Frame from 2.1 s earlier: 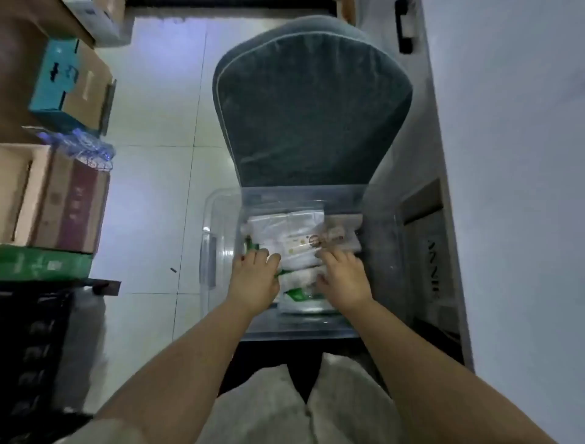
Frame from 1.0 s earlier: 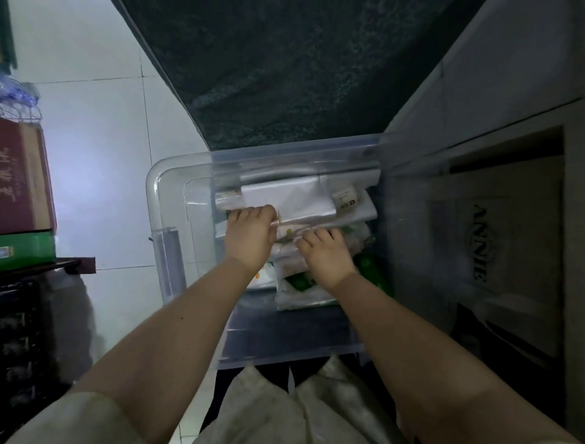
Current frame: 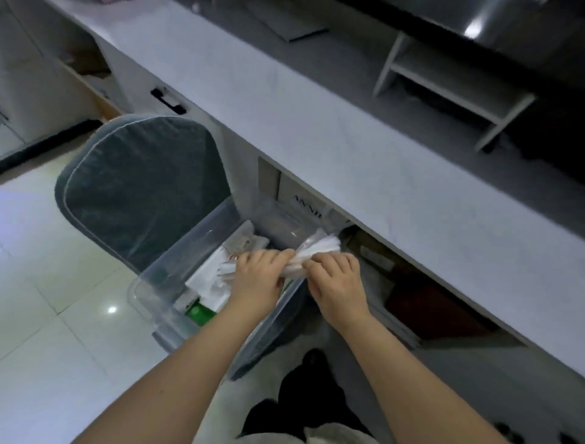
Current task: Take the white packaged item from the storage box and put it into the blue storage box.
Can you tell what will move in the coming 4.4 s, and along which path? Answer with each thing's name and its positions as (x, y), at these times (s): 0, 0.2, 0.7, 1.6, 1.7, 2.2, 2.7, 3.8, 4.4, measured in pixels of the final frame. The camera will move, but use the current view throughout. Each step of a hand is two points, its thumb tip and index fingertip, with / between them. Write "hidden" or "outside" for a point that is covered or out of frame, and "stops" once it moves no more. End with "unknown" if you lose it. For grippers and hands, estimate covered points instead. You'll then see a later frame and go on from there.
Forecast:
small bundle of white bags in clear wrap: (285, 262) (343, 262) outside outside outside outside outside hidden hidden
left hand: (282, 278)/(290, 252) (330, 276)/(348, 252) outside outside outside outside outside outside outside
right hand: (313, 273)/(308, 267) (401, 288)/(404, 280) outside outside outside outside outside outside outside

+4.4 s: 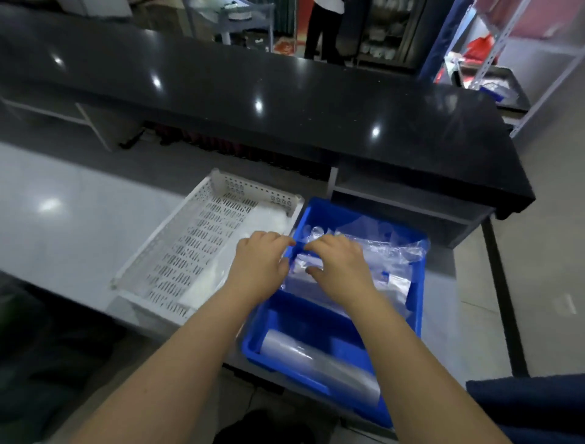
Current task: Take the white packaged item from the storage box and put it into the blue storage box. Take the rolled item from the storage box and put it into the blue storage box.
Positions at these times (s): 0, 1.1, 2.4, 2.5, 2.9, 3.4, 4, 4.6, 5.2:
white bag roll with brown label: hidden outside outside outside outside outside outside (198, 317) (327, 260)
pale pink wrapped bag roll: hidden outside outside outside outside outside (3, 293) (286, 374) (317, 324)
left hand: (285, 256)/(292, 240) outside outside outside outside outside outside (221, 308)/(236, 270) (319, 274)/(333, 244)
right hand: (308, 265)/(305, 246) outside outside outside outside outside (20, 315)/(14, 278) (309, 415)/(313, 370) (332, 344)/(334, 314)

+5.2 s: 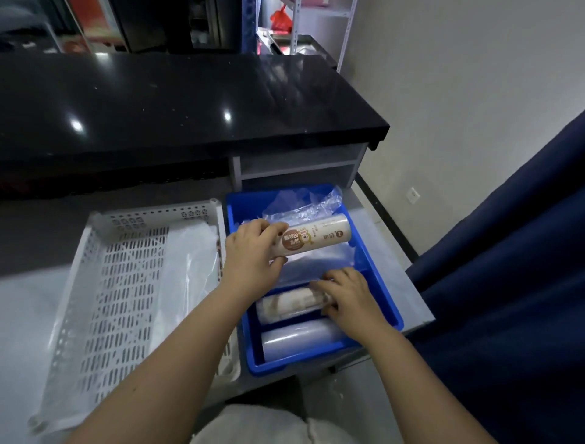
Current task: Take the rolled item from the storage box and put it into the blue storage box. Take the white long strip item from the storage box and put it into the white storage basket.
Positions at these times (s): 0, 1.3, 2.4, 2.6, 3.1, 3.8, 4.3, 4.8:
white bag roll with brown label: (296, 238) (333, 323) (369, 384) (369, 384) hidden hidden hidden hidden
pale pink wrapped bag roll: (302, 301) (321, 302) hidden hidden hidden hidden hidden hidden
plain translucent plastic roll: (306, 338) (320, 320) (320, 292) (305, 307) (320, 303) stops
left hand: (283, 258)/(282, 225) (255, 329)/(238, 294) (261, 336)/(261, 312) (251, 349)/(247, 324) outside unknown
right hand: (321, 308)/(311, 284) (330, 333)/(325, 315) (331, 305)/(320, 282) (313, 325)/(298, 303) outside/(56, 442) unknown

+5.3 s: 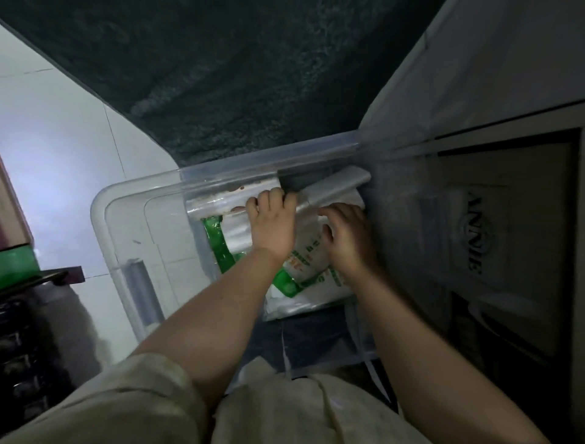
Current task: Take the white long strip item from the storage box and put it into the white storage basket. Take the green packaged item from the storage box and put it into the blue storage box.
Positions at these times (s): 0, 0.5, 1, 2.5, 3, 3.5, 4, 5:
long banded bundle of white bags: (294, 209) (296, 207) (291, 204) hidden outside outside outside outside
left hand: (281, 224)/(288, 201) (299, 235)/(296, 201) (288, 219)/(298, 180) unknown
right hand: (328, 230)/(320, 214) (330, 233)/(324, 220) (333, 240)/(328, 228) outside unknown

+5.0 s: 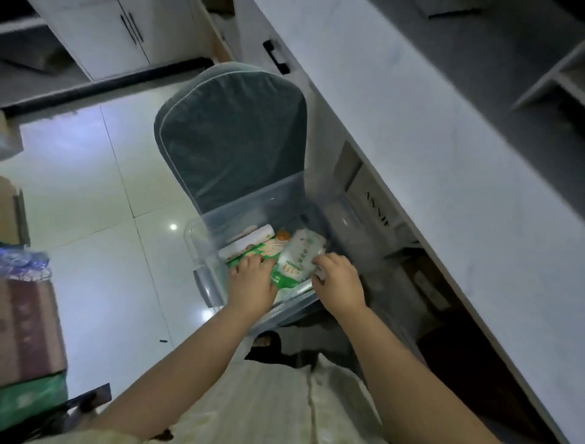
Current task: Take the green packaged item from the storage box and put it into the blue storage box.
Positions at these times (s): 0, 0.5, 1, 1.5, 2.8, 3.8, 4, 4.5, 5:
green and white glove packets: (298, 257) (298, 257) (303, 253) (305, 239) (290, 246) outside hidden hidden hidden
left hand: (272, 282)/(274, 260) (269, 275)/(268, 256) (293, 253)/(284, 245) (294, 251)/(298, 242) (283, 248)/(288, 239) outside unknown
right hand: (315, 276)/(315, 261) (304, 265)/(300, 254) (311, 262)/(307, 254) (325, 239)/(318, 228) (324, 260)/(321, 248) outside unknown

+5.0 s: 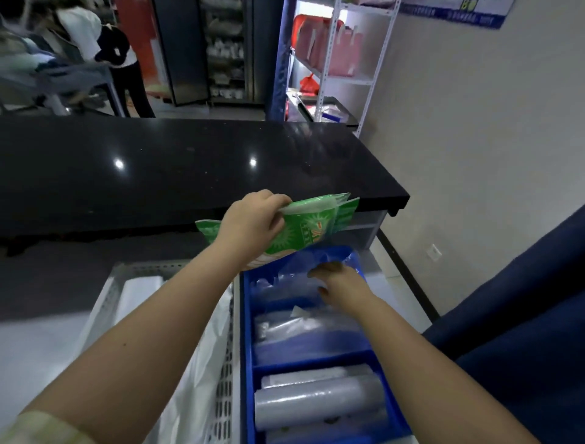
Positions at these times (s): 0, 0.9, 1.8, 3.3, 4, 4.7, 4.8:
green and white glove packets: (282, 227) (282, 229) (294, 248) (301, 253) stops
crumpled clear plastic gloves: (297, 282) (307, 274) (327, 276) (305, 282) (311, 282) (334, 293) (334, 293)
left hand: (280, 214)/(287, 197) (279, 213)/(281, 201) (280, 247)/(297, 231) (303, 294)/(296, 286) (297, 288)/(293, 280) (228, 315)/(221, 292) (172, 359)/(162, 332)
right hand: (321, 285)/(309, 270) (318, 278)/(305, 263) (340, 282)/(328, 264) (318, 283)/(312, 280) (320, 282)/(315, 270) (266, 314)/(249, 294) (224, 343)/(204, 324)

